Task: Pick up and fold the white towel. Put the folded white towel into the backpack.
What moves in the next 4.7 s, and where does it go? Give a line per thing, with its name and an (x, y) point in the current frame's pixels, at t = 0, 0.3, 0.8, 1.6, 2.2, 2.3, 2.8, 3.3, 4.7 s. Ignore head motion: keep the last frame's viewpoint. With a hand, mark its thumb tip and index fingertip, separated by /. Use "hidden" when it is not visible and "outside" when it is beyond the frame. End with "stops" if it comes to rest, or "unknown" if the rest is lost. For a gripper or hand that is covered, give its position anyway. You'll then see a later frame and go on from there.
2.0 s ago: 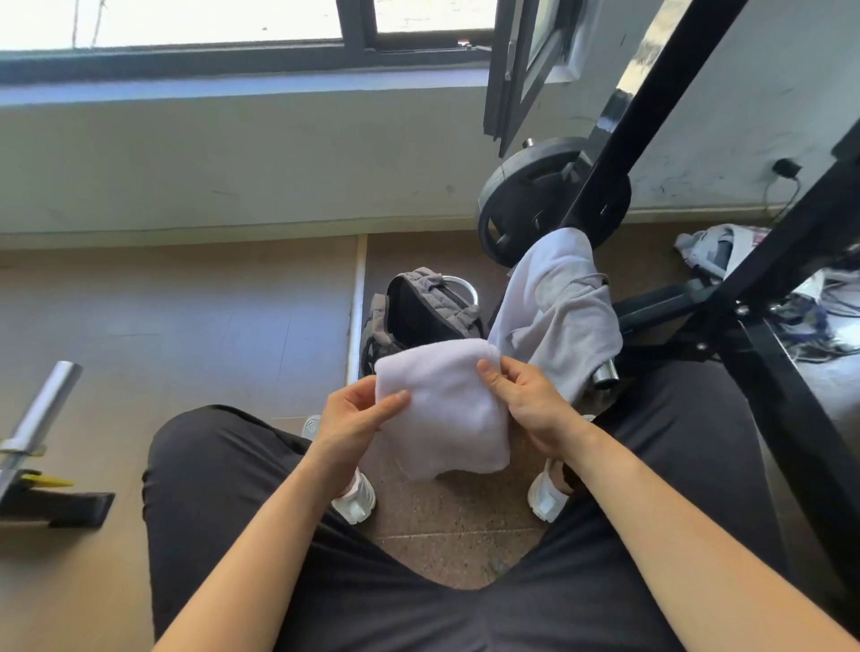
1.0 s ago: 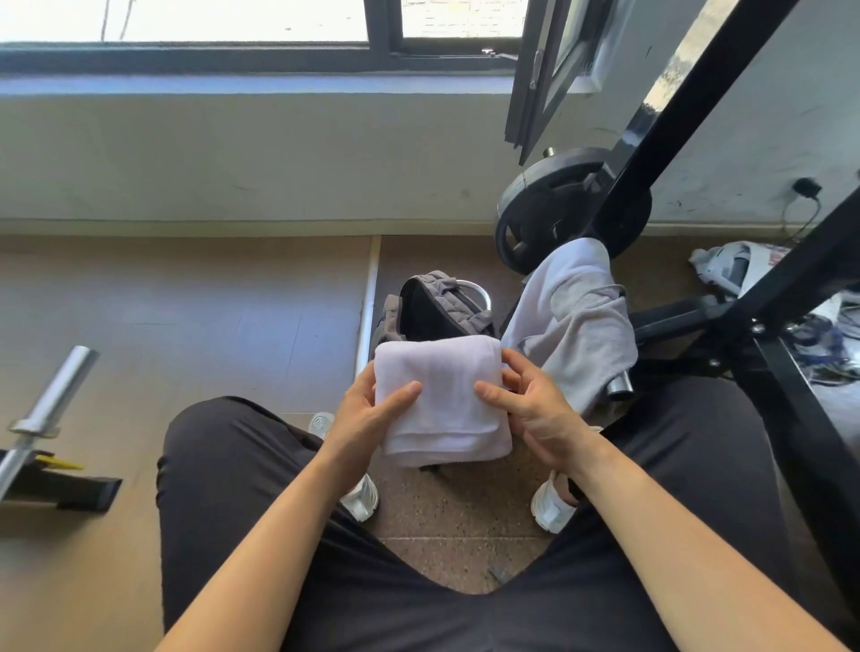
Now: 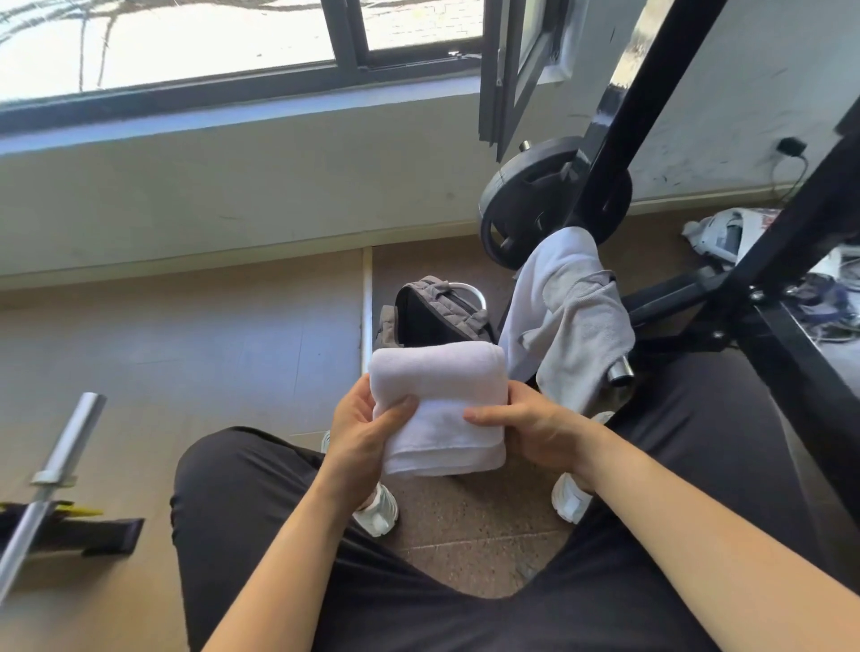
white towel: (439, 407) (443, 408) (448, 431) (457, 460) (451, 432) (457, 422) (454, 341) (429, 346) (409, 388)
gray backpack: (433, 320) (433, 320) (433, 320) (433, 320) (433, 320) (433, 320) (387, 308) (382, 307) (395, 318)
left hand: (416, 403)/(411, 378) (413, 401)/(409, 374) (382, 372)/(440, 405) (438, 425)/(446, 402) (434, 402)/(446, 373) (436, 399)/(446, 365) (415, 345)/(394, 358) (392, 379)/(379, 377) (387, 392)/(366, 381)
right hand: (465, 420)/(448, 395) (475, 405)/(463, 375) (489, 418)/(469, 415) (468, 490)/(422, 428) (463, 449)/(429, 398) (468, 437)/(430, 395) (449, 358)/(442, 327) (439, 360)/(422, 346) (418, 397)/(402, 380)

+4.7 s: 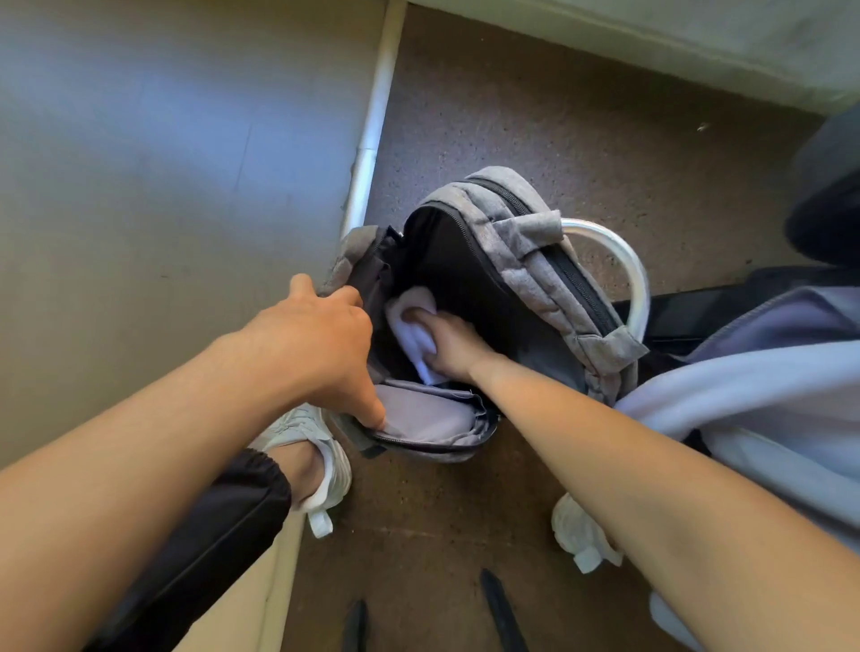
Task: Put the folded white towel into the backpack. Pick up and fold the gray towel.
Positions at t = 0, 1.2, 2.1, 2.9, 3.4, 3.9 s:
gray towel: (800, 464) (800, 464) (724, 413) (522, 525) (552, 485) (558, 481)
gray backpack: (477, 316) (567, 388) outside stops
left hand: (389, 426)/(348, 372) (544, 389)/(521, 375) outside unknown
right hand: (426, 356)/(405, 313) (599, 522)/(567, 471) outside unknown

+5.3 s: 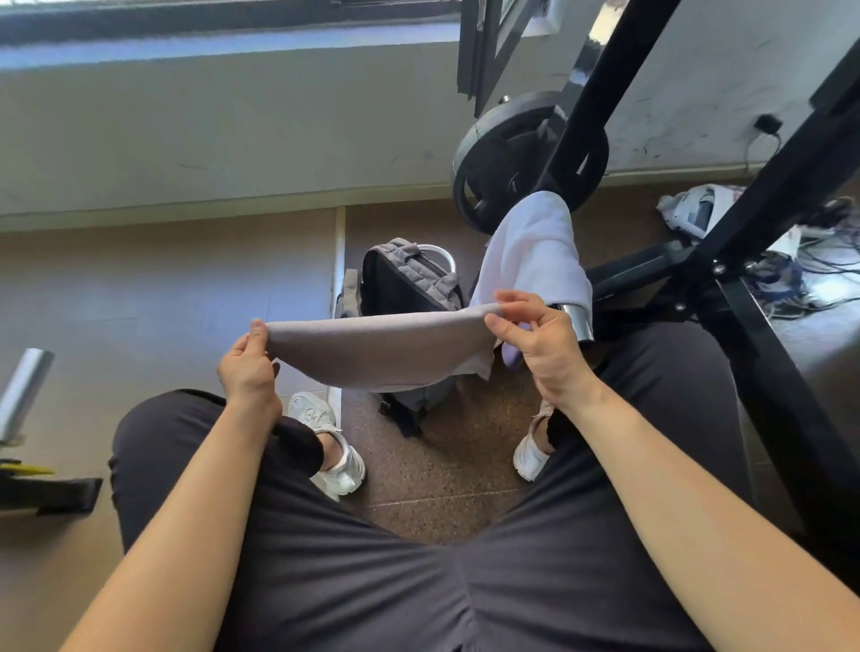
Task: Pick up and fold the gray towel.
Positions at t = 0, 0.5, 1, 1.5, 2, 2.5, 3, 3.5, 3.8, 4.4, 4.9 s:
gray towel: (383, 350) (391, 359) (391, 344) (420, 365) (417, 403) (417, 387) (442, 378) (453, 391) (435, 367) (403, 391) (404, 372)
left hand: (260, 319)/(274, 328) (245, 309)/(262, 314) (271, 324)/(267, 319) (371, 352)/(371, 339) (415, 367)/(411, 348) (409, 361)/(419, 368) (409, 400)/(374, 319) (415, 372)/(416, 358) (408, 359)/(410, 353) (351, 311)/(388, 327) (304, 316)/(350, 316)
right hand: (488, 320)/(486, 314) (490, 324)/(487, 310) (503, 315)/(501, 305) (471, 336)/(476, 311) (430, 366)/(424, 337) (421, 374)/(425, 349) (473, 355)/(474, 341) (483, 345)/(488, 323) (479, 348)/(476, 333) (432, 417)/(427, 405) (451, 341)/(426, 350)

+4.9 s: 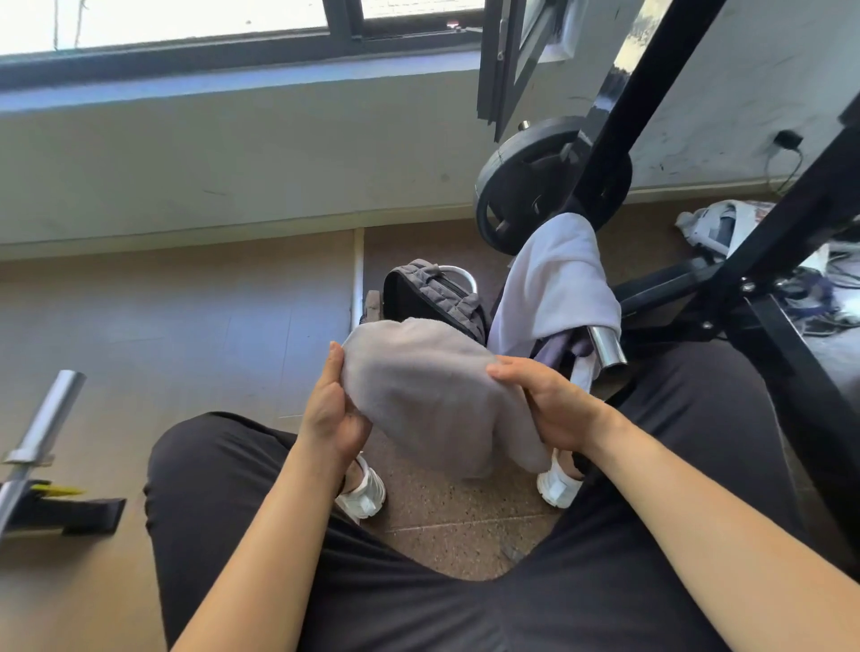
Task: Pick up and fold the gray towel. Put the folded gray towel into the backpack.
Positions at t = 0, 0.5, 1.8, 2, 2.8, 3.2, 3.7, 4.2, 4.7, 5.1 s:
gray towel: (433, 397) (468, 397) (457, 389) (454, 387) (453, 370) (450, 394) (450, 396) (449, 427) (479, 378) (426, 307)
gray backpack: (426, 301) (426, 301) (426, 301) (426, 301) (426, 301) (426, 301) (426, 301) (426, 301) (426, 301) (362, 265)
left hand: (333, 340)/(377, 339) (435, 371)/(439, 381) (438, 391)/(418, 368) (434, 397)/(433, 384) (411, 375)/(415, 338) (404, 369)/(421, 382) (420, 385)/(428, 367) (433, 395)/(442, 358) (406, 337)/(413, 329) (394, 350)/(381, 344)
right hand: (482, 365)/(456, 374) (501, 356)/(492, 349) (482, 392)/(502, 307) (483, 387)/(528, 302) (500, 369)/(487, 337) (501, 389)/(491, 382) (511, 391)/(497, 401) (456, 460)/(425, 400) (479, 399)/(459, 357) (428, 329)/(410, 300)

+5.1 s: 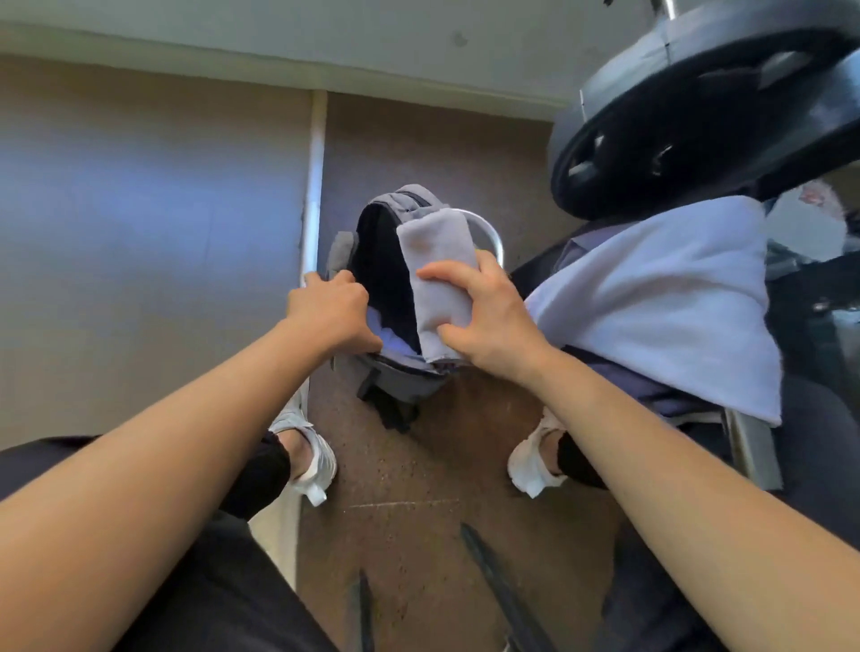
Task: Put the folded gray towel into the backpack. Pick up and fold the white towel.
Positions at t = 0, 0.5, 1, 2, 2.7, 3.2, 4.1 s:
gray towel: (438, 280) (403, 294) (392, 307) (391, 305) (391, 305) hidden hidden
white towel: (672, 302) (672, 302) (672, 302) (672, 302) (715, 344) (573, 463) (507, 498)
gray backpack: (400, 298) (374, 267) (375, 245) outside stops
left hand: (379, 335)/(358, 317) (369, 360)/(343, 321) (377, 345)/(358, 316) (542, 373)/(538, 371) (726, 356)/(704, 352) (655, 527)/(748, 440) (498, 493)/(518, 489)
right hand: (444, 327)/(422, 274) (427, 327)/(397, 297) (378, 331)/(394, 302) (699, 395)/(708, 344) outside (709, 597)/(694, 577) (572, 489)/(561, 476)

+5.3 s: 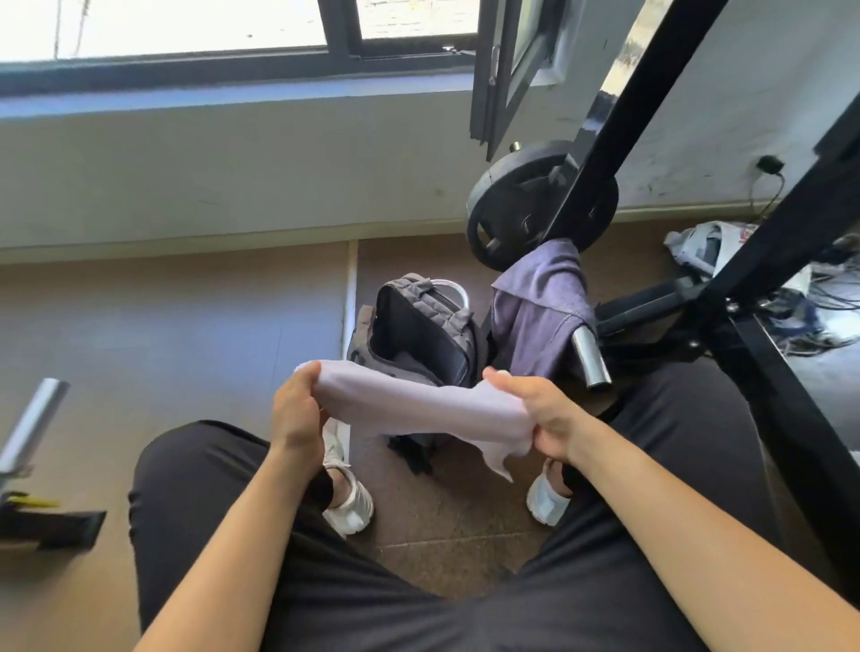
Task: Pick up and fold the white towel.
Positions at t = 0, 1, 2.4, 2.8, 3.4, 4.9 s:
white towel: (423, 406) (403, 388) (425, 399) (432, 427) (450, 427) (451, 425)
left hand: (314, 366)/(329, 367) (278, 352)/(274, 373) (347, 376)/(338, 392) (430, 413)/(425, 420) (412, 418)/(406, 388) (446, 456)/(442, 435)
right hand: (488, 375)/(477, 396) (488, 360)/(478, 358) (497, 365)/(503, 339) (438, 424)/(430, 396) (456, 397)/(446, 384) (474, 377)/(462, 364)

